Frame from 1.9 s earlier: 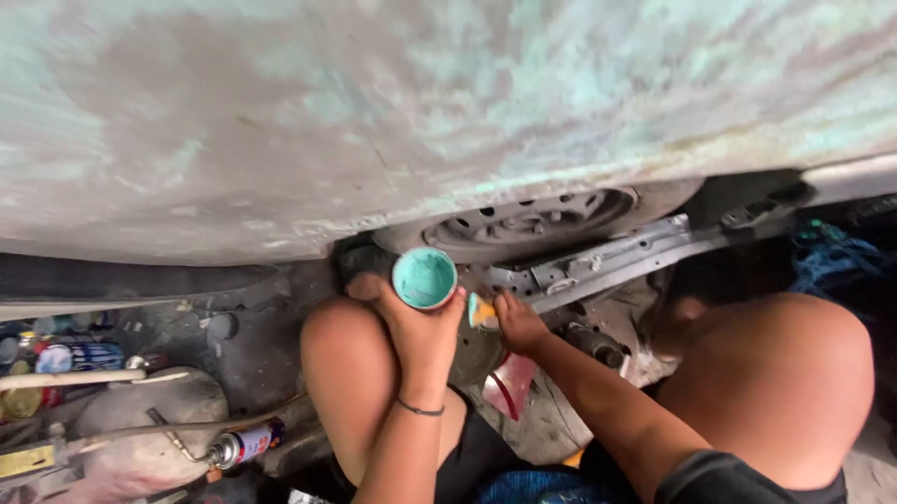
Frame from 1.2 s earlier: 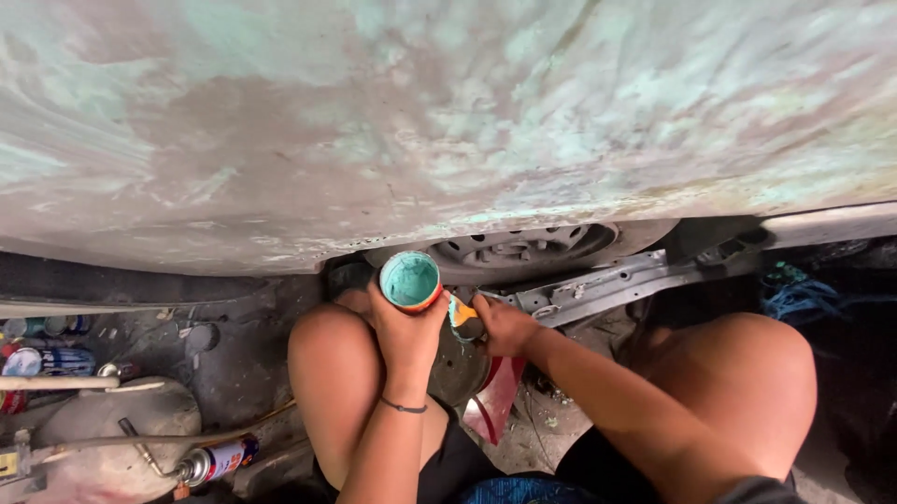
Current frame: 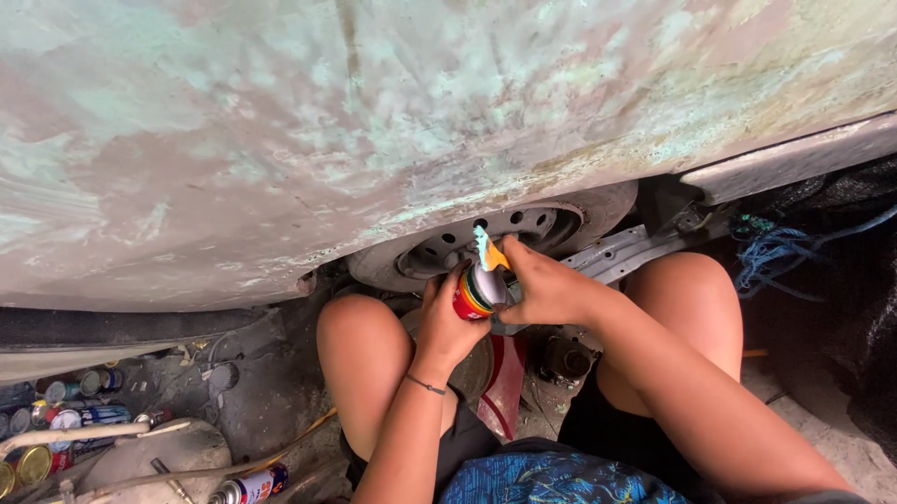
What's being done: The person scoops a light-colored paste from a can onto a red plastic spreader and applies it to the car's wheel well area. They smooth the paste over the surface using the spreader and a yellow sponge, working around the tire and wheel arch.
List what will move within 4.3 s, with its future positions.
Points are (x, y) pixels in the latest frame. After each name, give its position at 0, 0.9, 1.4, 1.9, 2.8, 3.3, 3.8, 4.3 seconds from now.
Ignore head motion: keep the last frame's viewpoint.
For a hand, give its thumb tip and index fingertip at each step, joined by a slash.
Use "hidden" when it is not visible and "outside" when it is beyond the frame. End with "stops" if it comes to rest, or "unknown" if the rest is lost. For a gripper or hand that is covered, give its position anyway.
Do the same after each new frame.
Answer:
small red can of putty: (475, 295) (474, 282) (470, 290) (489, 313) (488, 334) (457, 320) (445, 345) (462, 337)
round white can lid: (489, 287) (476, 265) (472, 273) (494, 310) (491, 332) (467, 336) (441, 344) hidden
yellow putty scraper: (491, 252) (482, 246) (489, 238) (488, 253) (474, 262) (508, 275) (522, 265) (542, 270)
left hand: (483, 320)/(465, 264) (496, 306)/(471, 260) (462, 274)/(474, 271) (467, 300)/(475, 273) (482, 275)/(480, 277) (481, 335)/(449, 308) (432, 334)/(427, 340) (455, 330)/(432, 323)
right hand: (500, 322)/(505, 273) (489, 305)/(496, 262) (476, 272)/(506, 231) (477, 269)/(497, 277) (472, 282)/(492, 285) (536, 298)/(538, 287) (546, 291)/(549, 278) (562, 298)/(573, 281)

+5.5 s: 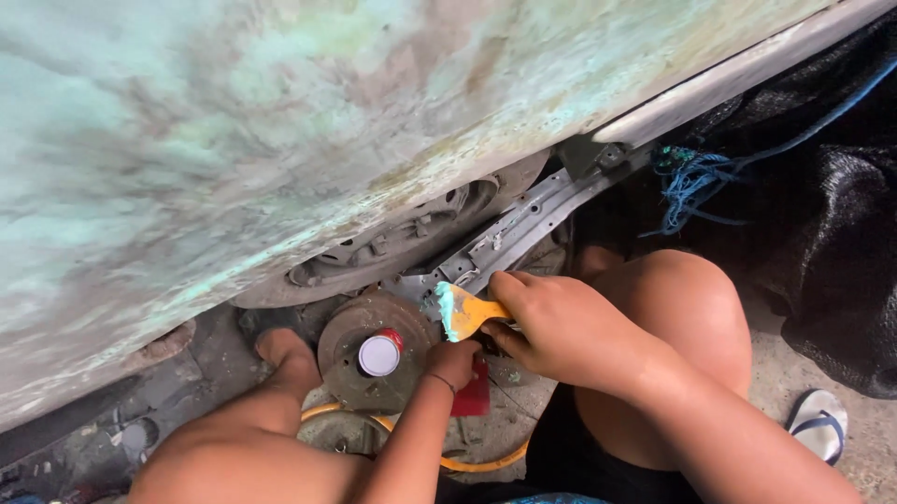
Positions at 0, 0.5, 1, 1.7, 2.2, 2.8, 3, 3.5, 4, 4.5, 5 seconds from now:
yellow putty scraper: (465, 312) (414, 375) (407, 354) (394, 353) (478, 374) (462, 404) (447, 393) (419, 408) (413, 406) stops
red plastic spreader: (472, 388) (412, 400) (374, 404) (379, 382) (392, 413) (386, 410) (373, 405) (367, 405) (365, 405) stops
left hand: (474, 373)/(475, 361) (388, 402)/(380, 388) (382, 438)/(362, 391) (370, 397)/(372, 379) (356, 425)/(357, 396) (360, 434)/(345, 396) (344, 433)/(325, 395) (340, 439)/(319, 402) (344, 439)/(326, 403) (344, 436)/(325, 403) (346, 443)/(323, 406)
right hand: (486, 332)/(509, 313) (451, 431)/(451, 391) (375, 408)/(388, 394) (428, 352)/(408, 336) (503, 397)/(501, 401) (485, 426)/(499, 443) (470, 416)/(460, 402) (440, 422)/(428, 412) (436, 420)/(426, 413) stops

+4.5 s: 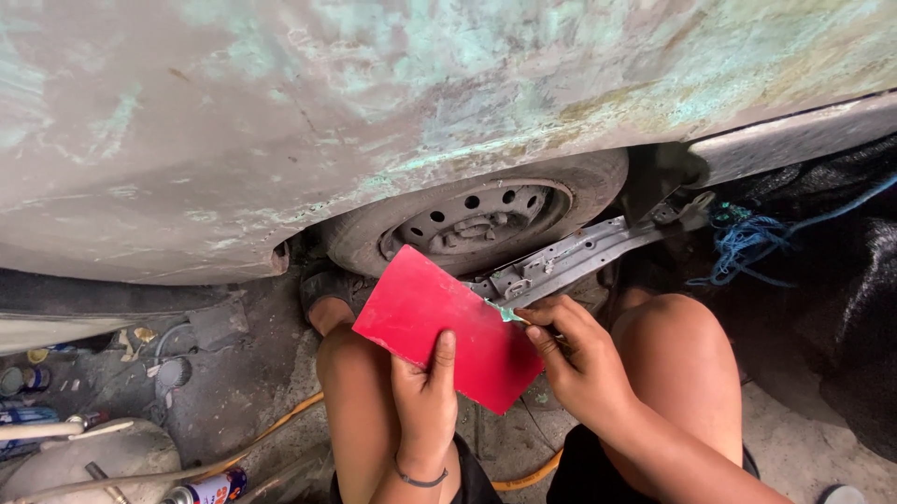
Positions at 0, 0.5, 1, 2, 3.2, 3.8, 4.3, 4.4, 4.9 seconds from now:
yellow putty scraper: (513, 316) (507, 318) (503, 318) (556, 245) (494, 247) (493, 261) (518, 237) (532, 227) (499, 249)
red plastic spreader: (450, 329) (447, 331) (442, 334) (434, 286) (411, 281) (415, 291) (414, 299) (404, 297) (400, 301)
left hand: (445, 335)/(428, 313) (448, 339)/(427, 313) (451, 346)/(426, 322) (441, 294)/(430, 279) (412, 292)/(394, 272) (415, 299)/(399, 267) (404, 306)/(394, 283) (396, 302)/(362, 270) (408, 304)/(386, 279)
right hand: (532, 326)/(520, 322) (525, 330)/(517, 327) (523, 332)/(514, 328) (579, 268)/(575, 253) (514, 265)/(524, 229) (536, 268)/(506, 264) (549, 253)/(536, 253) (552, 251)/(547, 239) (521, 273)/(514, 256)

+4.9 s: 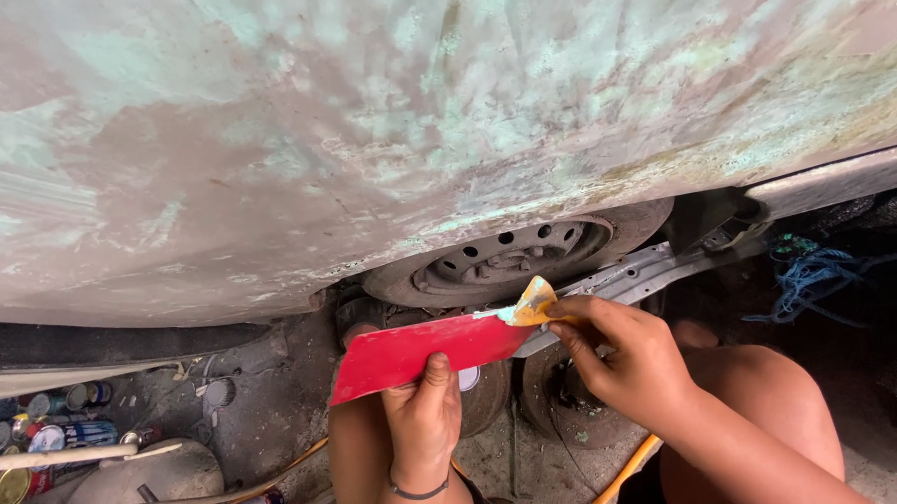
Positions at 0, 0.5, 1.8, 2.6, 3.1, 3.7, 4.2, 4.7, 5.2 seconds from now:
yellow putty scraper: (534, 305) (523, 320) (588, 283) (537, 304) (521, 303) (509, 308) (557, 320) (556, 368) (538, 355)
red plastic spreader: (432, 353) (449, 354) (437, 346) (446, 371) (440, 357) (449, 354) (439, 357) (442, 390) (451, 380)
left hand: (440, 357)/(417, 330) (471, 352)/(475, 336) (434, 354)/(415, 328) (464, 360)/(467, 354) (460, 352)/(465, 341) (468, 344)/(469, 324) (446, 361)/(430, 347) (398, 385)/(431, 379) (455, 363)/(451, 370)
right hand: (558, 331)/(550, 313) (541, 344)/(540, 328) (614, 303)/(615, 282) (546, 317)/(543, 305) (528, 315)/(526, 304) (517, 320)/(513, 312) (569, 311)/(559, 323) (561, 355)/(571, 363) (546, 346)/(554, 353)

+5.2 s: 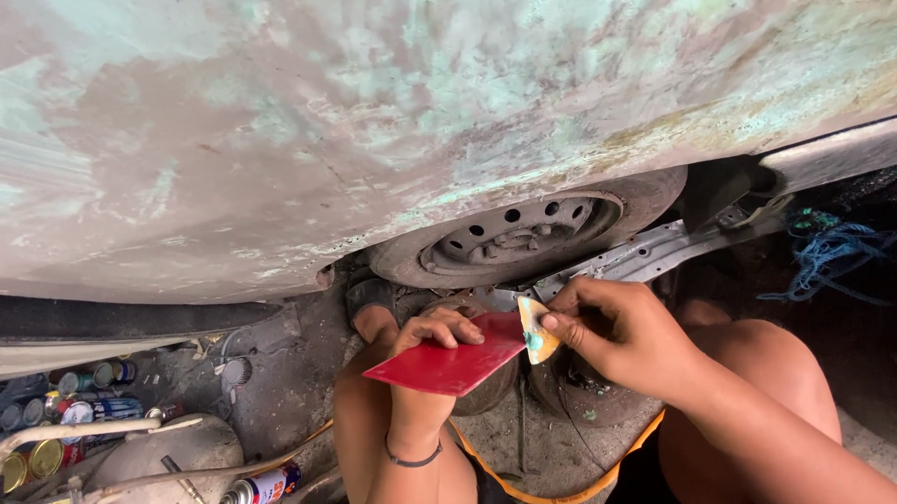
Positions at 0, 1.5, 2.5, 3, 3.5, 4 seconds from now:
yellow putty scraper: (538, 330) (541, 285) (544, 282) (584, 266) (549, 276) (523, 289)
red plastic spreader: (451, 354) (459, 308) (468, 326) (456, 315) (450, 328) (472, 313)
left hand: (455, 338)/(451, 345) (446, 325)/(419, 290) (460, 338)/(438, 305) (446, 332)/(425, 306) (456, 338)/(438, 316) (482, 325)/(479, 305)
right hand: (546, 321)/(554, 328) (580, 288)/(565, 285) (599, 281)/(560, 280) (603, 267)/(602, 263) (567, 282)/(571, 270) (541, 293)/(543, 286)

